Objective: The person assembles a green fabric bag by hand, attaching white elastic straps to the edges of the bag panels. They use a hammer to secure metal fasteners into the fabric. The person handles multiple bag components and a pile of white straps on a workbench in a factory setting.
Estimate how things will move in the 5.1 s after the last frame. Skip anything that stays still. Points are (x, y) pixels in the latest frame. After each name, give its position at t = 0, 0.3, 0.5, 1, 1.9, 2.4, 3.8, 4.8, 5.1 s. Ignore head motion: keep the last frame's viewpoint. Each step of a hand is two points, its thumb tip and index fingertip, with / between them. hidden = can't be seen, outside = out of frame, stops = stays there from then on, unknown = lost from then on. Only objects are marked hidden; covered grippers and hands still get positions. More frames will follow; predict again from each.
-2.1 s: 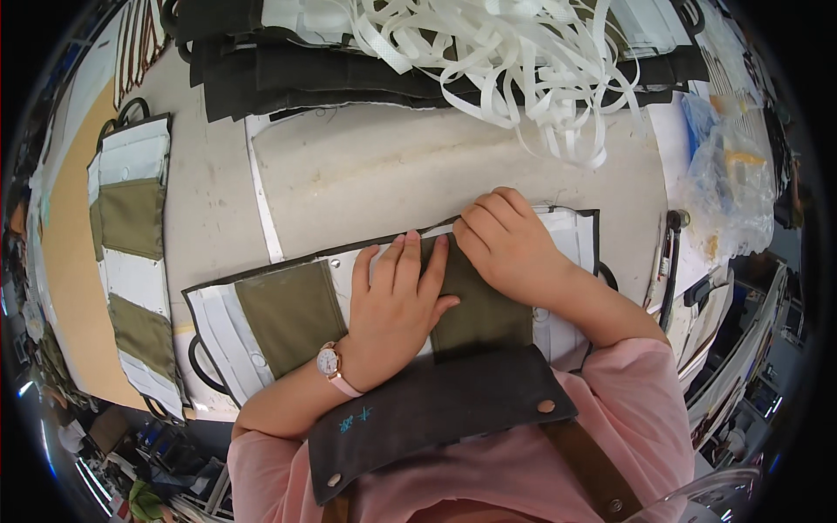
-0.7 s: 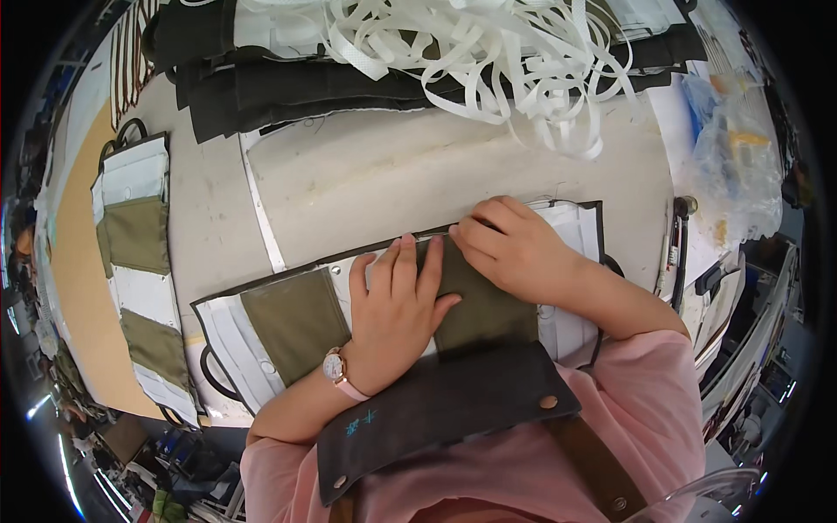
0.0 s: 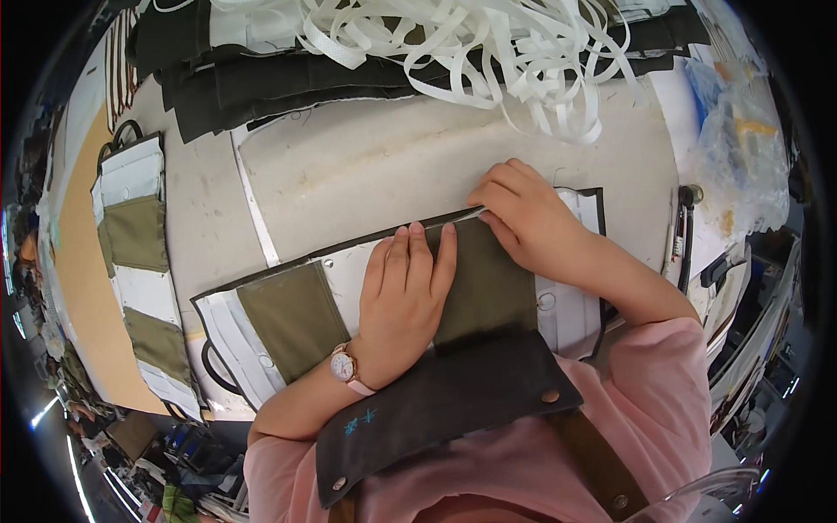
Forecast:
left hand: (430, 272)/(442, 229) (429, 271)/(455, 224) (430, 271)/(453, 223) (441, 265)/(445, 223) (486, 262)/(495, 215) (460, 270)/(464, 220) (476, 249)/(503, 214) (486, 230)/(520, 207) (488, 230)/(528, 204)
right hand: (490, 220)/(479, 210) (496, 218)/(485, 211) (500, 239)/(485, 223) (494, 231)/(472, 211) (510, 210)/(501, 197) (525, 236)/(499, 211) (533, 230)/(519, 213) (556, 231)/(549, 211) (562, 239)/(554, 217)

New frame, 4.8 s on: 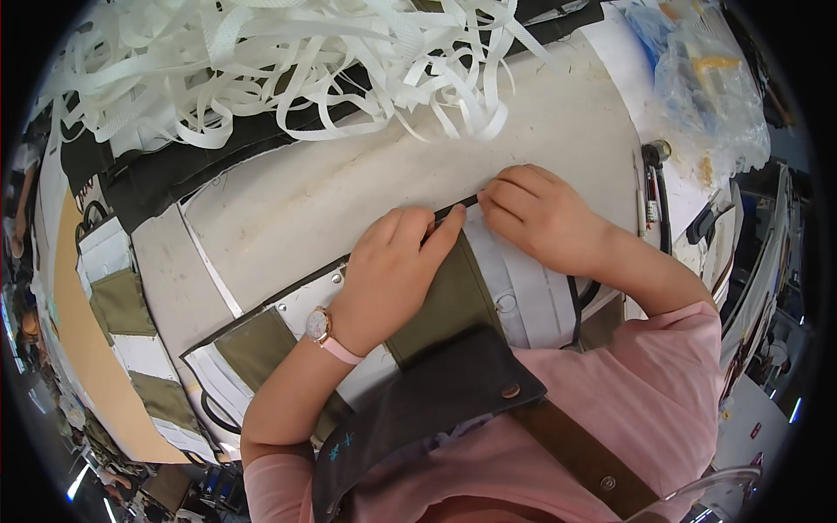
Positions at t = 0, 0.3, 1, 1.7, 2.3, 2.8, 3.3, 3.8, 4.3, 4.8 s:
metal hammer with black handle: (662, 194) (662, 194) (662, 194) (673, 173) (539, 222) (517, 228) (395, 255) (385, 268) (251, 330) (276, 329)
left hand: (431, 243)/(459, 213) (433, 243)/(467, 208) (438, 236)/(468, 200) (373, 283)/(368, 251) (377, 283)/(377, 254) (380, 292)/(374, 258) (366, 308)/(348, 269) (331, 340)/(309, 303) (316, 341)/(311, 326) (265, 368)/(242, 342)
right hand: (506, 228)/(493, 208) (515, 235)/(501, 214) (516, 240)/(506, 217) (669, 180)/(669, 178) (548, 201)/(573, 206) (520, 218)/(556, 210) (419, 235)/(480, 233) (412, 253)/(457, 242) (304, 300)/(338, 277) (322, 309)/(345, 291)

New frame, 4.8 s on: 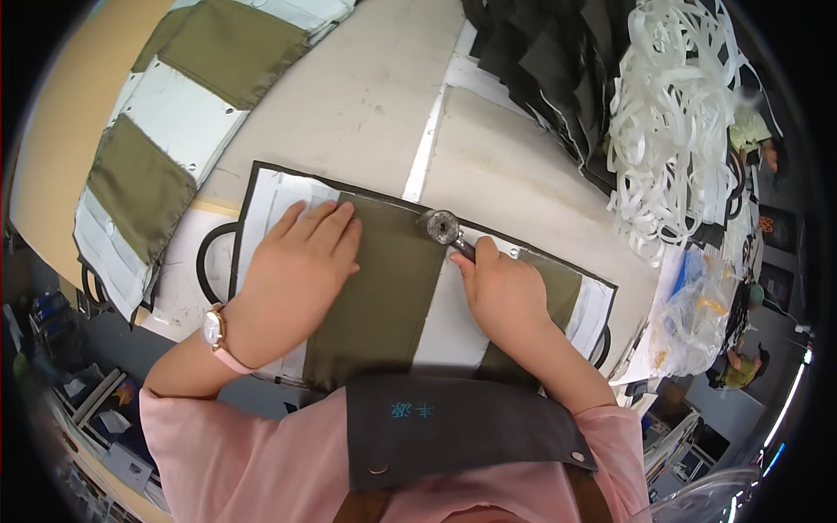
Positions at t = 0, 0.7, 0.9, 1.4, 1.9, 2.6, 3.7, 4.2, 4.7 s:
green and white fabric bag panel: (458, 314) (458, 314) (458, 314) (458, 314) (458, 314) (434, 297) outside (494, 409) (468, 336)
metal hammer with black handle: (467, 250) (376, 175) (356, 201) (358, 171) (382, 163) (618, 367) (625, 374) (630, 364) (630, 364)
left hand: (341, 265)/(356, 223) (290, 237)/(284, 201) (290, 227)/(286, 188) (287, 221)/(287, 186) (286, 221)/(270, 193) (191, 234)/(195, 204) unknown
right hand: (449, 262)/(482, 266) (372, 204)/(412, 210) (361, 223)/(396, 223) (362, 198)/(401, 195) (386, 194)/(421, 191) (611, 370)/(612, 372) (626, 328)/(647, 320) (593, 326)/(613, 312) (611, 303)/(606, 275)

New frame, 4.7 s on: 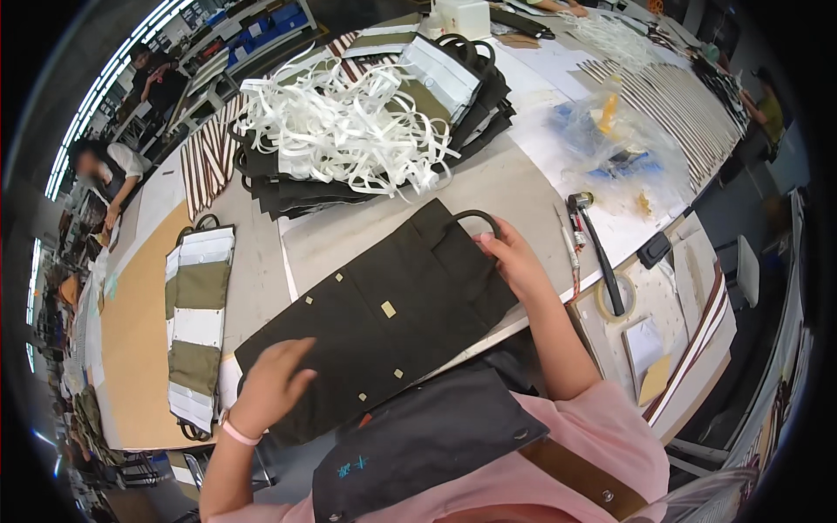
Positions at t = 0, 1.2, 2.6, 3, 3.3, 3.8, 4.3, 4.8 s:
green and white fabric bag panel: (356, 337) (376, 325) (379, 326) (393, 326) (386, 322) (387, 338) (324, 308) (324, 328)
left hand: (307, 382)/(309, 346) (239, 369)/(245, 342) (261, 335)/(248, 316) (295, 324)/(289, 296) (267, 320)/(262, 299) (278, 308)/(271, 314) (191, 306)/(191, 301) (179, 319)/(181, 317)
right hand: (485, 231)/(478, 219) (543, 239)/(532, 217) (471, 240)/(477, 208) (498, 236)/(500, 211) (485, 234)/(488, 209) (496, 240)/(519, 243) (527, 215)/(527, 219) (533, 194)/(525, 186)

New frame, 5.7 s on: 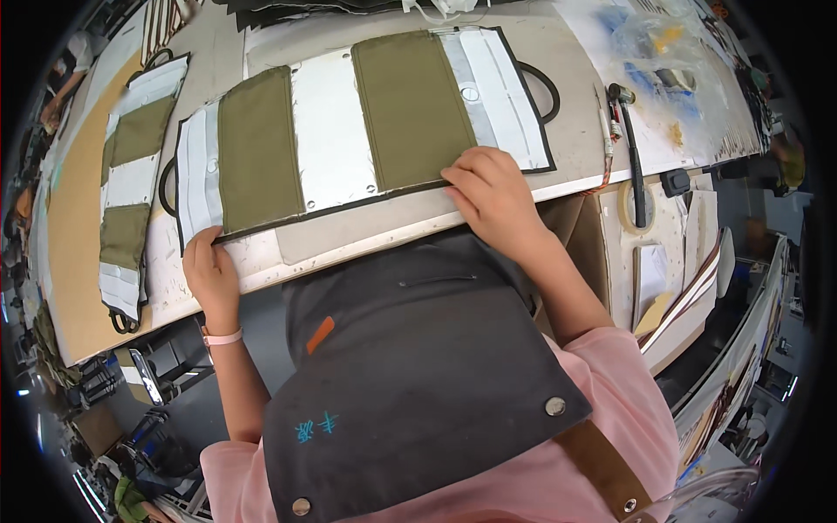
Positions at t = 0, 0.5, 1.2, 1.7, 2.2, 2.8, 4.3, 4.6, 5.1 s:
left hand: (212, 248)/(215, 230) (347, 227)/(353, 202) (395, 204)/(399, 184) (396, 201)/(398, 184) (399, 203)/(398, 187) (400, 205)/(402, 187) (397, 200)/(400, 188) (397, 194)/(398, 189) (408, 192)/(408, 187)
right hand: (453, 189)/(448, 173) (442, 195)/(433, 180) (435, 192)/(422, 177) (431, 201)/(422, 192) (450, 199)/(436, 181) (438, 205)/(431, 195) (433, 198)/(426, 189) (448, 189)/(439, 180) (448, 191)/(442, 188)

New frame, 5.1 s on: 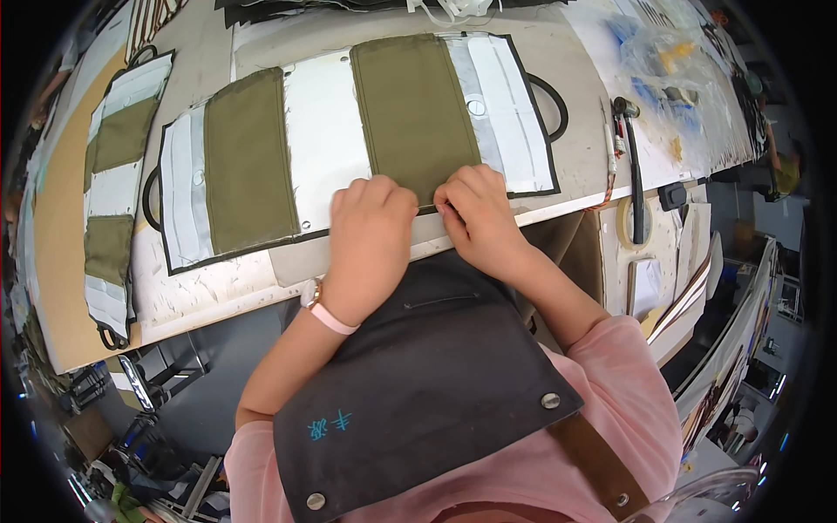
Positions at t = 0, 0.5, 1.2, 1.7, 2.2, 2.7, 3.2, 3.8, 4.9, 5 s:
green and white fabric bag panel: (326, 136) (324, 139) (327, 136) (339, 138) (360, 143) (358, 143) (349, 188) (339, 188) stops
left hand: (408, 208)/(408, 204) (414, 218)/(427, 211) (383, 249)/(402, 217) (328, 262)/(336, 223) (248, 263)/(254, 242) (265, 278)/(277, 262) (258, 317)/(277, 312) (368, 46)/(405, 7) outside outside
right hand: (449, 206)/(443, 205) (459, 197)/(464, 195) (460, 234)/(443, 205) (442, 242)/(417, 214) (421, 240)/(385, 223) (329, 268)/(299, 265) (455, 175)/(453, 156) outside unknown

